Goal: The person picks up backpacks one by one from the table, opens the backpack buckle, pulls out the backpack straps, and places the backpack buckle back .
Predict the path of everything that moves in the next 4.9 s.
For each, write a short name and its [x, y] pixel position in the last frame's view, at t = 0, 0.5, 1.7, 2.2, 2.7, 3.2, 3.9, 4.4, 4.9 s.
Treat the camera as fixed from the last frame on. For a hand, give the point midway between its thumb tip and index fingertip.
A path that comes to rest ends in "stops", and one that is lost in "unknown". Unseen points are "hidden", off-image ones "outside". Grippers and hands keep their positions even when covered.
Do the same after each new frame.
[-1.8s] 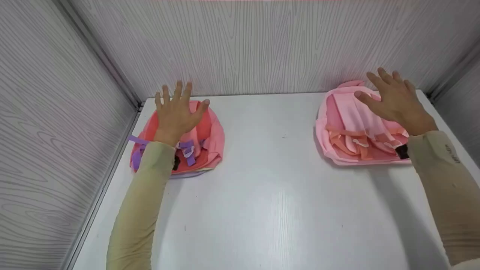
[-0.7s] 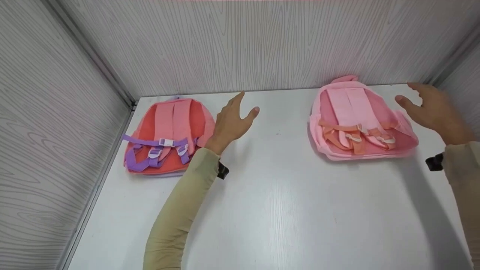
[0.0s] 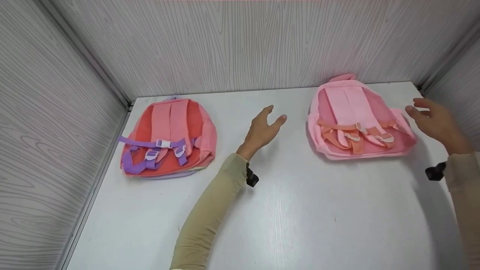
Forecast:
light pink backpack with orange straps: [356, 121] [356, 121] [357, 121] [351, 122] [343, 124] [333, 125] [317, 128] [309, 130] [299, 133]
left hand: [275, 107] [296, 115] [315, 129] [311, 131] [304, 132] [293, 135] [278, 138] [270, 140] [258, 142]
right hand: [406, 99] [407, 109] [406, 119] [398, 121] [387, 123] [374, 127] [355, 132] [347, 135] [335, 139]

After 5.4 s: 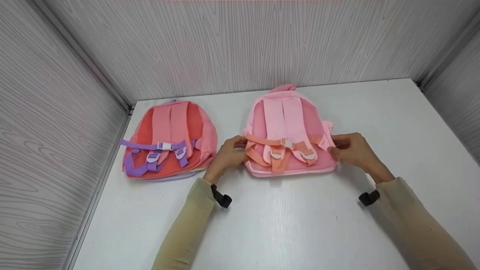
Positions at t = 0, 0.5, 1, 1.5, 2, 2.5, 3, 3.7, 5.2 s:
light pink backpack with orange straps: [287, 134] [279, 136] stops
left hand: [248, 146] [238, 148] [232, 146] [233, 143] [248, 140] [257, 138] [267, 140] [271, 141] [270, 143]
right hand: [324, 140] [316, 143] [317, 141] [319, 134] [304, 135] [290, 138] [280, 142] [275, 144] [273, 144]

